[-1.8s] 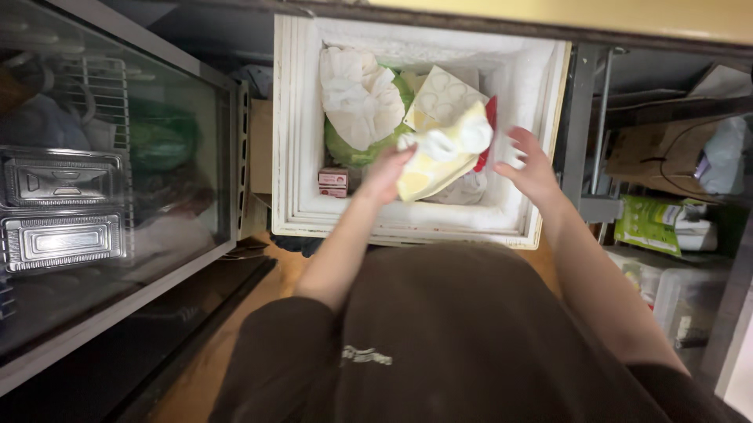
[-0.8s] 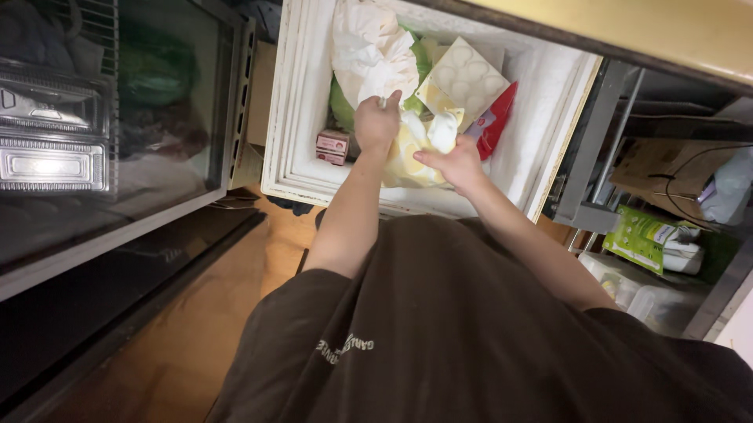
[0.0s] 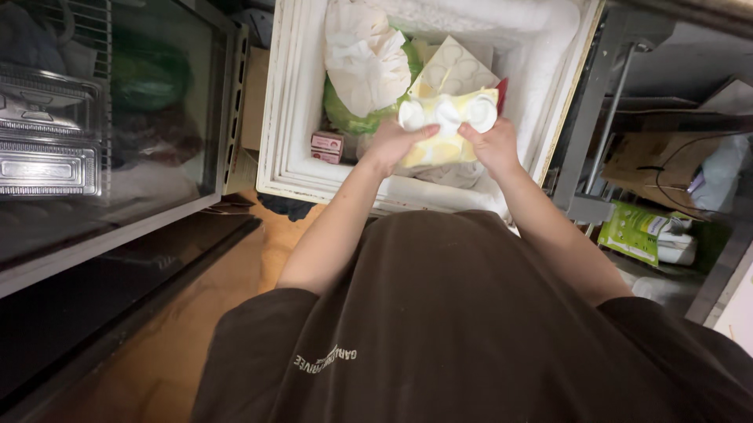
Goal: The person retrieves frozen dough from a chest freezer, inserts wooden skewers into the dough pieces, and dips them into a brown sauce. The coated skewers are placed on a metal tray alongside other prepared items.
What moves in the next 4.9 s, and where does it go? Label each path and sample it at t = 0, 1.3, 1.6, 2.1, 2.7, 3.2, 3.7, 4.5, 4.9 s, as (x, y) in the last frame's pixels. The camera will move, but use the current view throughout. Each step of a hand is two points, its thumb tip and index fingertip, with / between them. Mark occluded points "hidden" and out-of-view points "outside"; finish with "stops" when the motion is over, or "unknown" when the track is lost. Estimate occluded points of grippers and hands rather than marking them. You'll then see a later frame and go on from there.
white silicone mold with yellow filling: (447, 127) (440, 175) (448, 175) (449, 146) (459, 138) (438, 132) (462, 150) (738, 368) (747, 419)
heart-shaped frozen dough piece: hidden hidden (461, 211) (465, 182) (510, 168) (549, 173) (653, 279) outside outside
left hand: (435, 128)/(429, 116) (431, 125)/(427, 135) (440, 125)/(431, 132) (441, 120)/(429, 135) (454, 109)/(456, 123) (427, 99)/(433, 112) (444, 126)/(455, 122) outside outside/(748, 396)
right hand: (457, 125)/(460, 118) (438, 179)/(434, 164) (446, 184)/(436, 169) (453, 192)/(474, 149) (485, 163)/(502, 142) (542, 162)/(533, 150) (597, 271)/(605, 243) outside outside

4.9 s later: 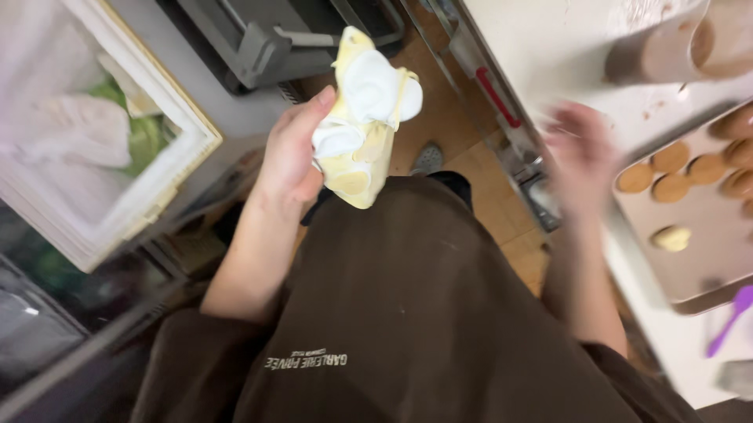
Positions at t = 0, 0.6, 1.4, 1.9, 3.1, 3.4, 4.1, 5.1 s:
white silicone mold with yellow filling: (362, 120) (234, 143) (110, 145) (75, 172) (31, 161) (67, 151) (56, 165) (5, 165)
heart-shaped frozen dough piece: hidden hidden hidden (83, 203) hidden hidden (65, 205) (14, 188)
left hand: (326, 91)/(357, 92) (141, 123)/(216, 112) (117, 173)/(111, 153) (86, 196)/(74, 181) (25, 179)/(15, 165) (43, 178)/(33, 162) (46, 189)/(50, 177) (22, 168)/(37, 168)
right hand: (546, 139)/(567, 114) (240, 138)/(229, 122) (64, 95)/(81, 96) (31, 140)/(56, 137) (0, 126)/(21, 132) (39, 96)/(68, 113) (21, 126)/(50, 124) (30, 195)/outside

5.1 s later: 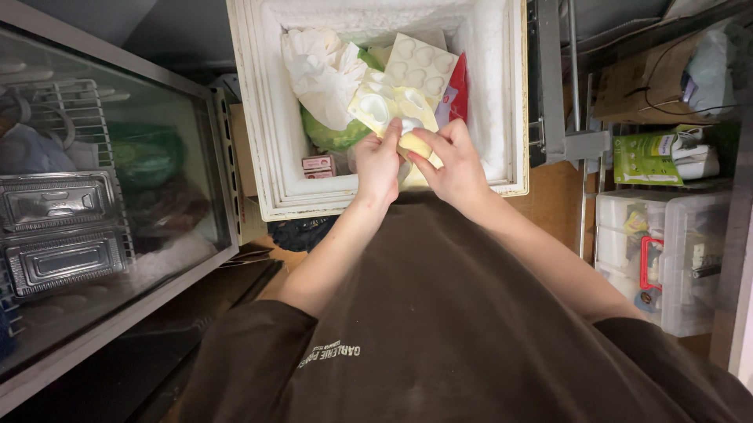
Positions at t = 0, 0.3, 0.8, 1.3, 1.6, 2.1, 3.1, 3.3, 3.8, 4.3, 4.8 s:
white silicone mold with yellow filling: (394, 112) (400, 110) (392, 84) (440, 70) (433, 54) (469, 69) hidden hidden hidden hidden hidden
heart-shaped frozen dough piece: (414, 146) (410, 148) (440, 154) (508, 175) (524, 214) (569, 205) outside outside outside outside outside
chest freezer lid with yellow trim: hidden hidden hidden outside outside outside (700, 260) stops
left hand: (396, 121)/(407, 129) (394, 118)/(403, 123) (400, 113)/(405, 123) (429, 73)/(434, 79) (444, 58)/(433, 40) outside (660, 359)/(674, 348) outside outside outside outside
right hand: (411, 158)/(417, 132) (415, 161)/(412, 138) (433, 159)/(441, 141) (507, 168)/(511, 165) (524, 205)/(526, 202) (562, 207)/(568, 187) outside outside outside outside outside

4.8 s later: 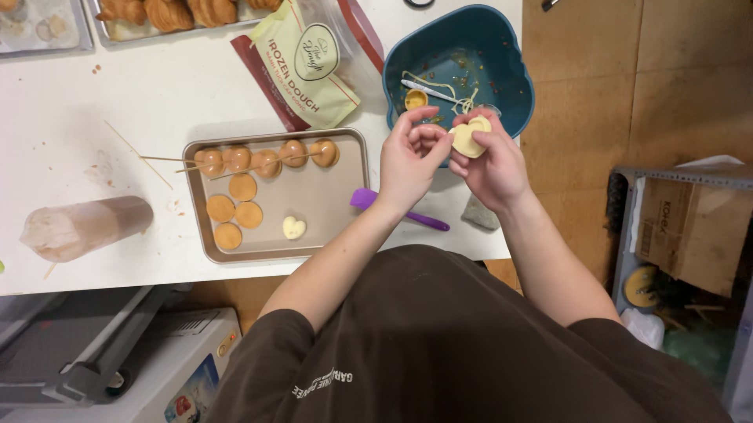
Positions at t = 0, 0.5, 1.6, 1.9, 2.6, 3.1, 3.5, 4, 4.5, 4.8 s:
heart-shaped frozen dough piece: (469, 136) (476, 133) (520, 156) (508, 152) (500, 156) (371, 234) (316, 214) (310, 217) stops
wooden skewer: (138, 153) (138, 153) (138, 153) (138, 153) (138, 153) (138, 153) (138, 153) (138, 153) (143, 145) (127, 179)
left hand: (449, 140)/(437, 113) (456, 122)/(449, 104) (477, 125)/(490, 112) (487, 141)/(498, 119) (476, 168)/(476, 147) (302, 266)/(300, 257) (237, 286)/(236, 277) (164, 277)/(166, 268) (140, 293)/(142, 289) (157, 275)/(165, 264)
right hand: (478, 134)/(472, 117) (487, 113)/(468, 115) (512, 166)/(515, 134) (509, 157)/(503, 136) (498, 172)/(492, 140) (373, 234)/(368, 222) (317, 226)/(313, 202) (201, 240)/(204, 224) (174, 177)/(186, 173) (175, 215)/(183, 215)

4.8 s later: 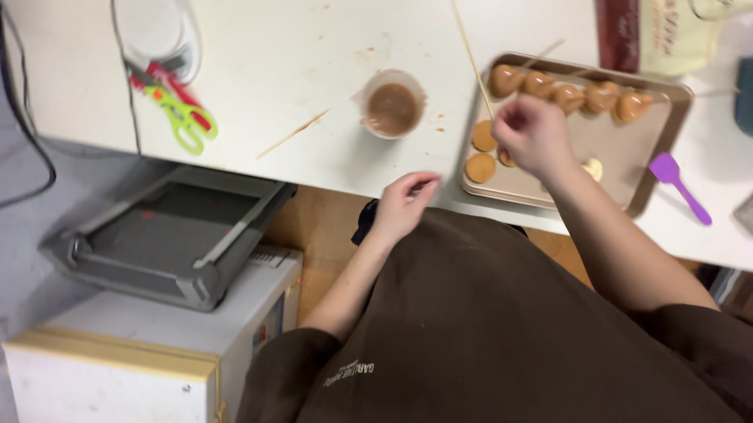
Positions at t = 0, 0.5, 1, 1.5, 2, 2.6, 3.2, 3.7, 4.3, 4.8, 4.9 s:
heart-shaped frozen dough piece: (557, 178) (557, 178) (557, 178) (557, 178) (557, 178) (539, 120) (394, 105) (389, 118) (388, 95) (388, 105) (387, 103)
wooden skewer: (474, 67) (612, 216) (600, 177) (590, 166) (580, 171) (589, 174) (423, 95) (377, 101) (404, 82) (393, 85) (391, 85)
left hand: (437, 184)/(439, 176) (580, 211)/(584, 225) (580, 207)/(591, 215) (570, 198)/(583, 206) (560, 194)/(566, 200) (557, 151)/(572, 160) (347, 172)/(368, 170) (262, 108)/(285, 111) (269, 108)/(291, 111) (275, 121)/(295, 123) (275, 121)/(294, 121)
right hand: (496, 124)/(500, 127) (623, 245)/(614, 237) (649, 220)/(623, 237) (631, 201)/(612, 221) (615, 194)/(595, 212) (614, 190)/(624, 173) (445, 99)/(439, 104) (391, 116)/(393, 114) (428, 84)/(427, 102) (419, 81)/(421, 103) (414, 81)/(418, 103)

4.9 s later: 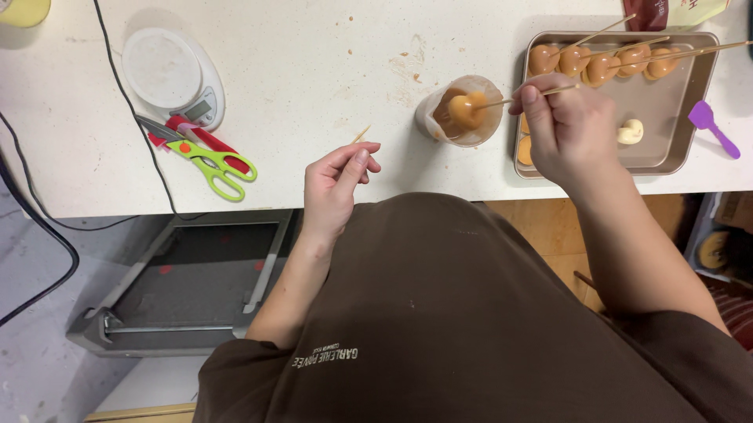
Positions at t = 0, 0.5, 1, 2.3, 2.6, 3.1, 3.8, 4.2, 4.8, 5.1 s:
heart-shaped frozen dough piece: (468, 109) (478, 108) (483, 117) (479, 110) (455, 109) (457, 110) (477, 107) (481, 106) (490, 112) (503, 114)
wooden skewer: (526, 98) (546, 105) (540, 111) (541, 96) (480, 111) (503, 104) (545, 89) (546, 99) (539, 107) (548, 108)
left hand: (364, 153)/(377, 148) (374, 155)/(379, 138) (377, 159)/(381, 142) (378, 156)/(382, 142) (378, 155)/(382, 140) (375, 151)/(379, 138) (380, 153)/(385, 141) stops
right hand: (528, 86)/(529, 106) (549, 96)/(544, 116) (536, 102)/(548, 122) (545, 86)/(542, 104) (478, 116)/(473, 115) (502, 104)/(502, 110) (542, 76)/(537, 97) (547, 91)/(546, 109) (532, 108)/(538, 109) (544, 107)/(553, 109)

